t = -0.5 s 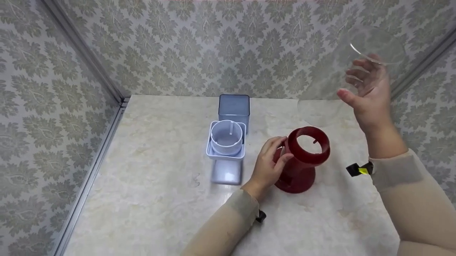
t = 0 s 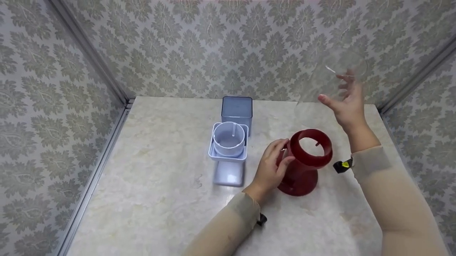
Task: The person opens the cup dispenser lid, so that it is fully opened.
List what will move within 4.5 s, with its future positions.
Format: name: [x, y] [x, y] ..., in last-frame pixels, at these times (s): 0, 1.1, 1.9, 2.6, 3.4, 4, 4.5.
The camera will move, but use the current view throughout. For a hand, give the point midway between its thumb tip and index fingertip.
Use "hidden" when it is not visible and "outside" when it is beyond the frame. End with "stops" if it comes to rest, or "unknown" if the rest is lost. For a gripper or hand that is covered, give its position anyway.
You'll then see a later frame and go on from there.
clear plastic dispenser lid: [328, 89] [303, 109] stops
right hand: [328, 81] [301, 105] [301, 106] [301, 106] [301, 106] [301, 105] [304, 104]

